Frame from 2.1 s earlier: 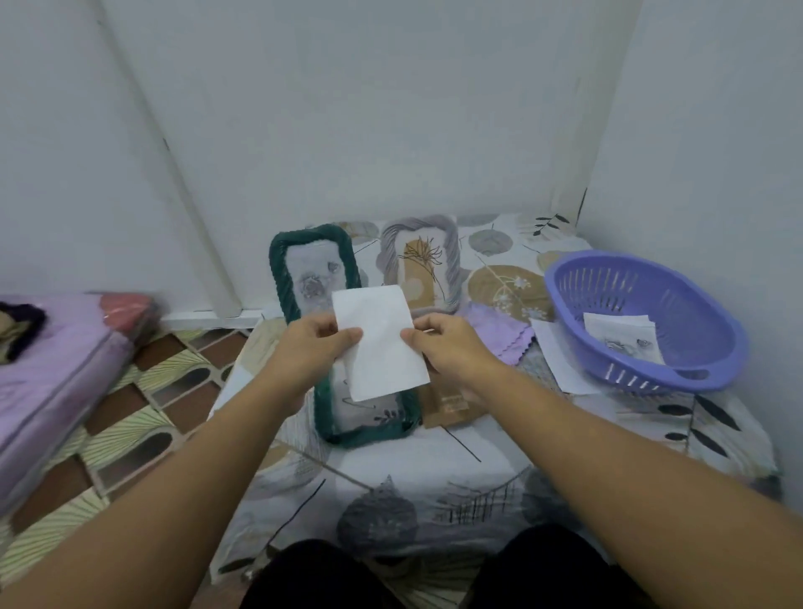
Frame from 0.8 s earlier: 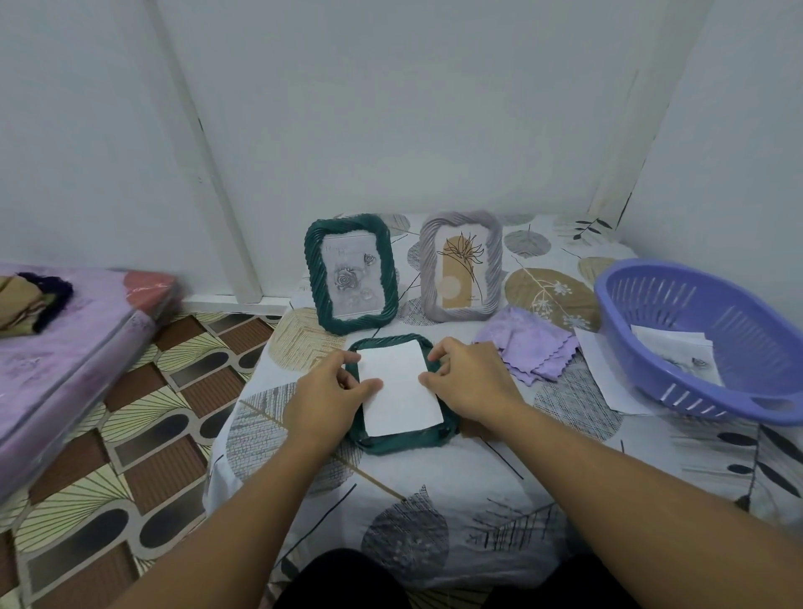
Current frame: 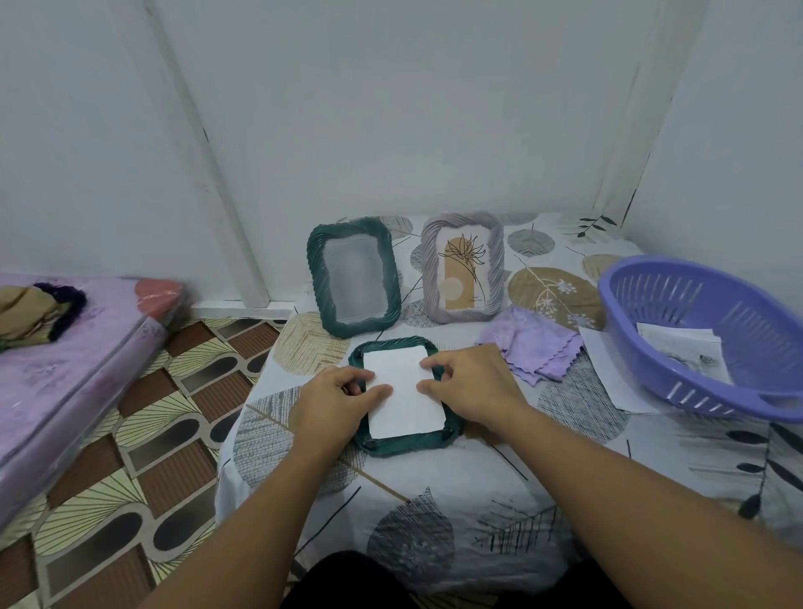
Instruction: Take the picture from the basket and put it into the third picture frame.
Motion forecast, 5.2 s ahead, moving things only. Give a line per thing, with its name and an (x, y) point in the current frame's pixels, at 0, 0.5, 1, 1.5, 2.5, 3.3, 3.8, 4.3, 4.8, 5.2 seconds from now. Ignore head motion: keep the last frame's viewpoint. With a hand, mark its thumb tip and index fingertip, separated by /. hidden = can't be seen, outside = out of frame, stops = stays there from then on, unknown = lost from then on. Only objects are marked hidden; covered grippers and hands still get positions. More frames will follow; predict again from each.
white paper picture: (403, 392) (405, 392) (412, 405) (412, 405) (412, 405) hidden hidden hidden hidden hidden
brown cardboard frame backing: (477, 431) (477, 431) (477, 431) (496, 390) (402, 369) (393, 385) (397, 389) stops
left hand: (389, 381)/(374, 375) (388, 380)/(374, 373) (348, 367)/(350, 374) (353, 371)/(350, 372) (370, 344)/(379, 362) (369, 368)/(365, 375) (374, 377)/(363, 377) (376, 380)/(363, 382) (384, 385)/(366, 380) (384, 388)/(366, 381)
right hand: (417, 377)/(425, 358) (422, 378)/(424, 356) (470, 351)/(482, 347) (464, 387)/(513, 351) (385, 344)/(425, 321) (424, 367)/(418, 355) (424, 369)/(418, 356) (427, 372)/(424, 362) (424, 380)/(423, 370) (423, 380)/(424, 368)

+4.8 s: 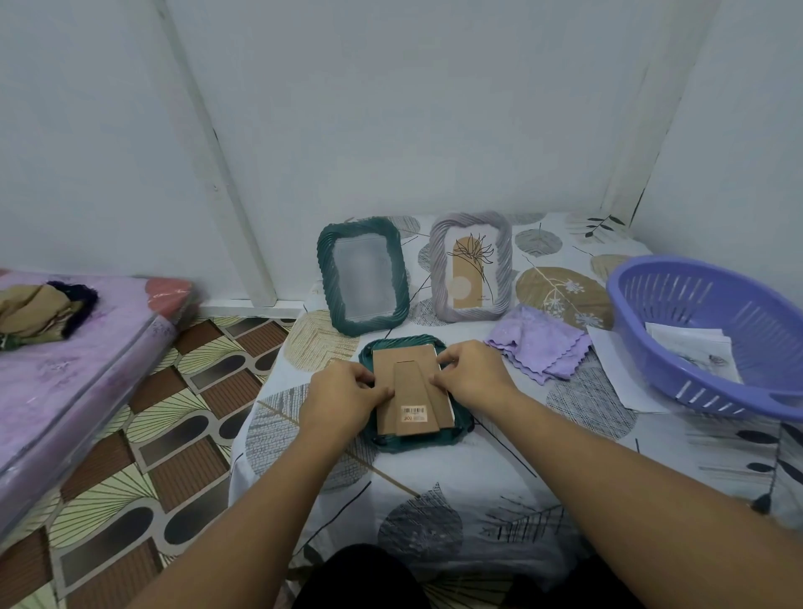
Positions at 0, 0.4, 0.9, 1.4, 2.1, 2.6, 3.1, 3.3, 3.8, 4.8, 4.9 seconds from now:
left hand: (393, 383)/(375, 377) (393, 385)/(375, 378) (395, 408)/(376, 374) (389, 367)/(369, 357) (390, 376)/(363, 352) (389, 378)/(371, 352) (389, 371)/(374, 347) (390, 372)/(373, 346) (390, 372)/(374, 347) (382, 366)/(374, 351) (378, 369)/(375, 355)
right hand: (433, 378)/(431, 368) (431, 378)/(432, 366) (429, 375)/(433, 354) (430, 375)/(441, 341) (430, 376)/(439, 341) (430, 375)/(437, 342) (428, 376)/(438, 339) (428, 376)/(439, 339) (429, 380)/(436, 342) (439, 374)/(434, 352) (439, 382)/(433, 365)

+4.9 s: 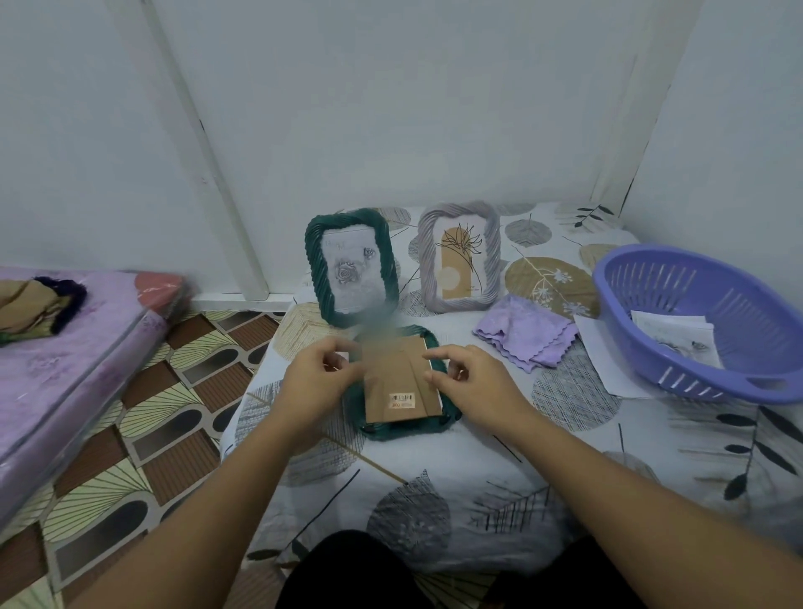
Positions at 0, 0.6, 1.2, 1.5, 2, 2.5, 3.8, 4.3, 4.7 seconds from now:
left hand: (367, 360)/(363, 346) (370, 420)/(370, 414) (371, 421)/(364, 425) (373, 414)/(368, 421) (388, 396)/(384, 390) (408, 406)/(401, 393) (407, 405)/(401, 394) (360, 384)/(352, 397) (363, 375)/(361, 364)
right hand: (427, 372)/(421, 354) (410, 405)/(407, 387) (409, 405)/(407, 386) (409, 405)/(407, 386) (408, 406)/(406, 387) (434, 406)/(422, 392) (434, 418)/(433, 408) (430, 374)/(434, 392) (426, 359)/(428, 378)

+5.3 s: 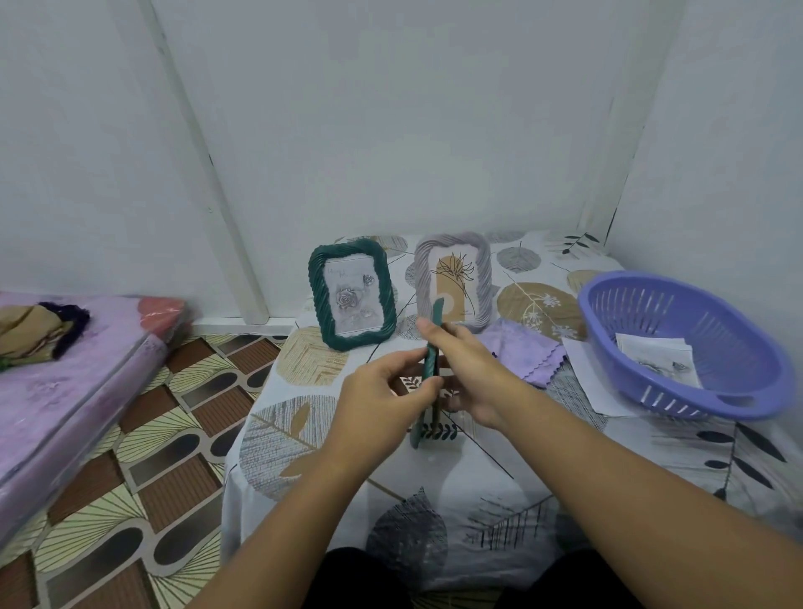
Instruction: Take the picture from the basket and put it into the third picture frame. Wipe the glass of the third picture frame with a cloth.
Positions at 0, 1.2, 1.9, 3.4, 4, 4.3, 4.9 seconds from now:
lilac cleaning cloth: (523, 352) (523, 352) (499, 354) (467, 333) (425, 349) (421, 348) (421, 365)
left hand: (434, 378)/(434, 347) (394, 372)/(399, 365) (395, 372)/(400, 364) (399, 371)/(403, 362) (406, 380)/(408, 360) stops
right hand: (421, 317)/(423, 327) (501, 340)/(493, 336) (494, 367)/(500, 363) (458, 340)/(457, 328) (435, 353)/(425, 345) (420, 351)/(411, 339) (417, 369)/(411, 361)

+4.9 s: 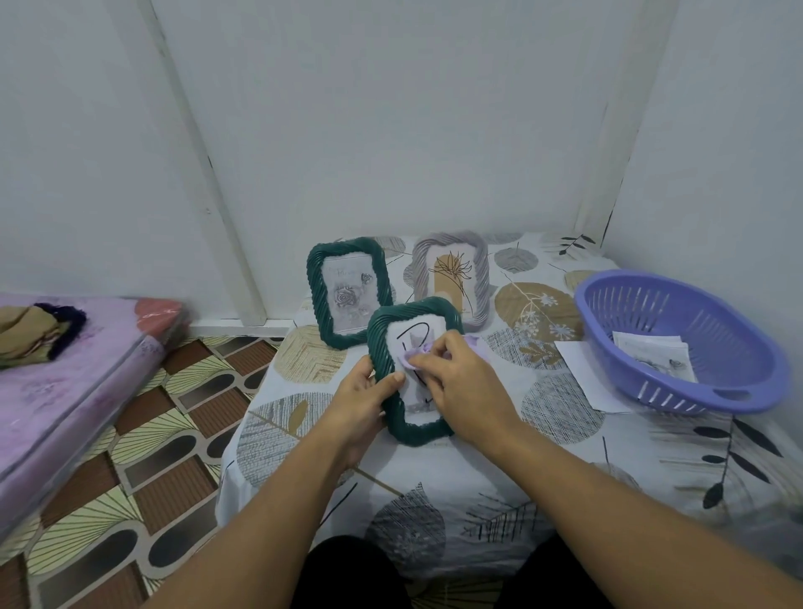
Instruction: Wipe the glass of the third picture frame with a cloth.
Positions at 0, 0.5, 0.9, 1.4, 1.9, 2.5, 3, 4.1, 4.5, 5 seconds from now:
lilac cleaning cloth: (419, 355) (414, 343) (413, 341) (416, 356) (417, 359) (425, 368) (420, 366) (430, 372) stops
right hand: (415, 364)/(409, 357) (414, 354)/(405, 345) (412, 352)/(405, 342) (411, 368)/(405, 360) (416, 369)/(409, 361) (425, 386)/(415, 377) (420, 373)/(414, 371) (438, 390)/(425, 379) (436, 387)/(423, 379) (440, 395)/(427, 383)

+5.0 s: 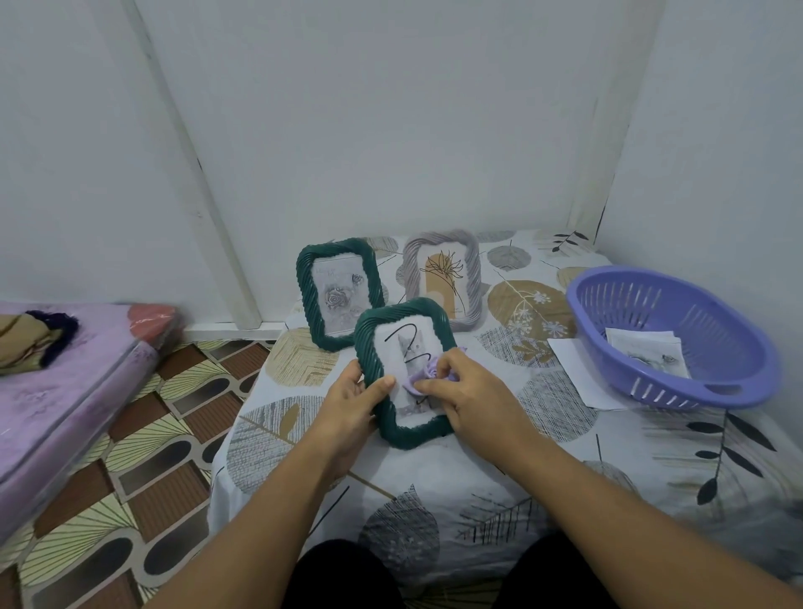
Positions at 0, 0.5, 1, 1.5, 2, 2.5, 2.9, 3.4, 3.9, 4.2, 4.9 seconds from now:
lilac cleaning cloth: (424, 375) (428, 381) (430, 380) (443, 356) (414, 341) (403, 339) (404, 333) (405, 340) (415, 328) stops
right hand: (431, 395)/(418, 383) (433, 399)/(424, 389) (431, 398)/(422, 389) (455, 363)/(437, 346) (420, 351)/(405, 335) (405, 355)/(393, 343) (405, 344)/(397, 333) (402, 358)/(390, 348) (416, 339)/(404, 326) stops

